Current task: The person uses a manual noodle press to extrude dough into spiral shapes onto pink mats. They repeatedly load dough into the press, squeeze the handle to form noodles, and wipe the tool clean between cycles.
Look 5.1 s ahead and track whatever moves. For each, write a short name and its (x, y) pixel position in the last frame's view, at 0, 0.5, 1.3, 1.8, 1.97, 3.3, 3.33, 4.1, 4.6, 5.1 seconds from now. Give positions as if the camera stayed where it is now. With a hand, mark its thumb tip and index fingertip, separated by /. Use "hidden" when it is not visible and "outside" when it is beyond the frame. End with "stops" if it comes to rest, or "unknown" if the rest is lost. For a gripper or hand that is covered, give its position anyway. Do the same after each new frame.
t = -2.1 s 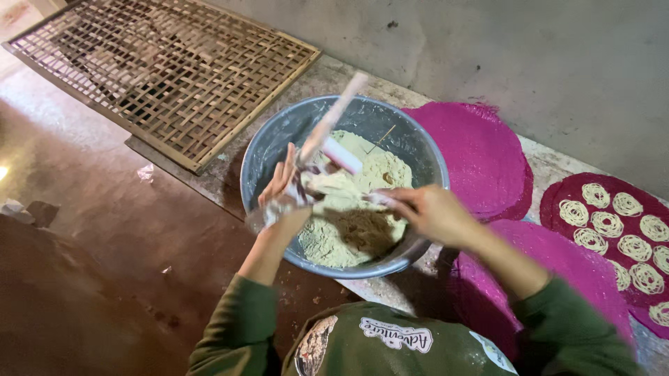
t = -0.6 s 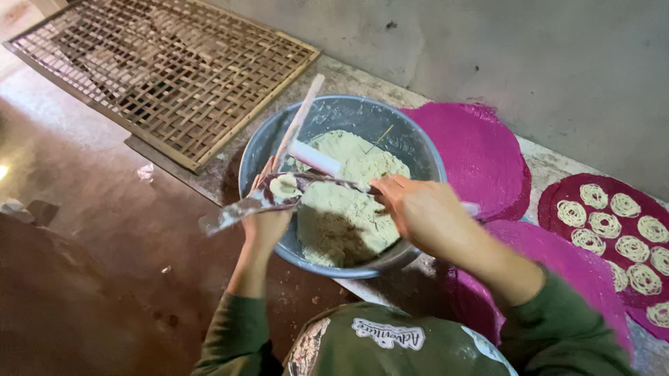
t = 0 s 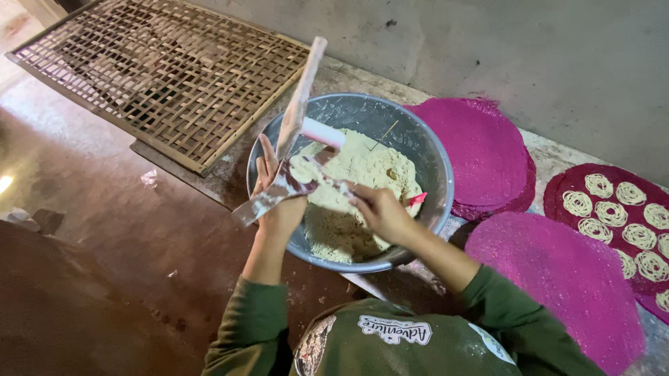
wooden noodle press: (286, 167) (336, 185) (504, 314) outside outside (579, 333) (577, 334) (568, 321) (523, 279) (523, 276)
wooden dough spatula: (337, 185) (335, 203) (332, 233) stops
left hand: (308, 182)/(289, 154) (331, 215)/(336, 191) (521, 337)/(534, 321) (522, 297)/(574, 274) (524, 299)/(560, 287) (501, 236)/(524, 244) (505, 241)/(522, 250) (487, 281)/(480, 262) (461, 211)/(474, 217) (459, 207)/(473, 215)
right hand: (356, 204)/(347, 190) (400, 164)/(404, 111) outside/(590, 315) outside outside outside outside outside (577, 319)/(558, 351) (574, 311)/(560, 342)

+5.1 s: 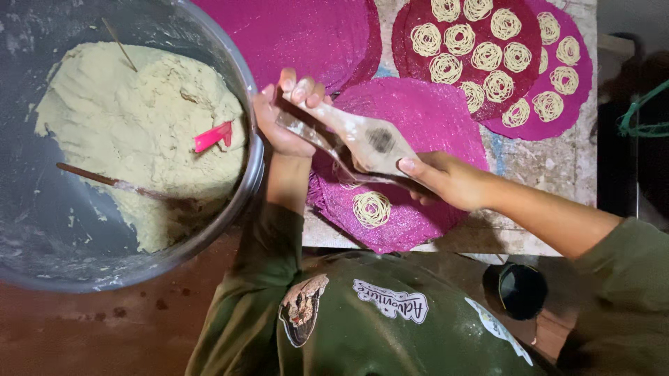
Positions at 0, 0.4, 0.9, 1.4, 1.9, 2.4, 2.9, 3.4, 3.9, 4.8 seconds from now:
wooden noodle press: (359, 142) (373, 126) (401, 101) (446, 117) (380, 165) (350, 143) (351, 134) (358, 119) (386, 92) (359, 82)
left hand: (269, 87)/(286, 93) (292, 69)/(326, 75) (323, 157)/(331, 132) (319, 146)/(320, 128) (295, 135)/(320, 116) (265, 95)/(290, 102) (272, 91)/(290, 98) (313, 121)/(324, 116) (319, 129)/(321, 108) (269, 21)/(297, 44)
right hand: (406, 160)/(408, 185) (418, 147)/(420, 164) (438, 131)/(428, 154) (489, 161)/(447, 169) (432, 176)/(422, 198) (393, 158)/(401, 182) (393, 150)/(400, 171) (400, 139)/(411, 159) (424, 123)/(420, 148) (397, 100)/(400, 111)

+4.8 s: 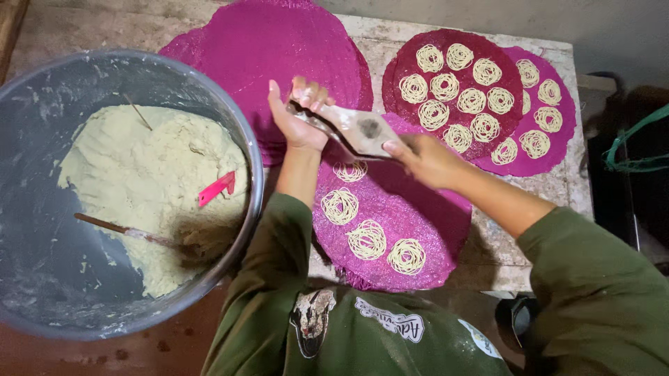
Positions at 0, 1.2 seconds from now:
wooden noodle press: (353, 131) (393, 128)
left hand: (271, 82)/(296, 100) (329, 126)/(340, 117)
right hand: (389, 146)/(393, 154) (427, 154)/(426, 177)

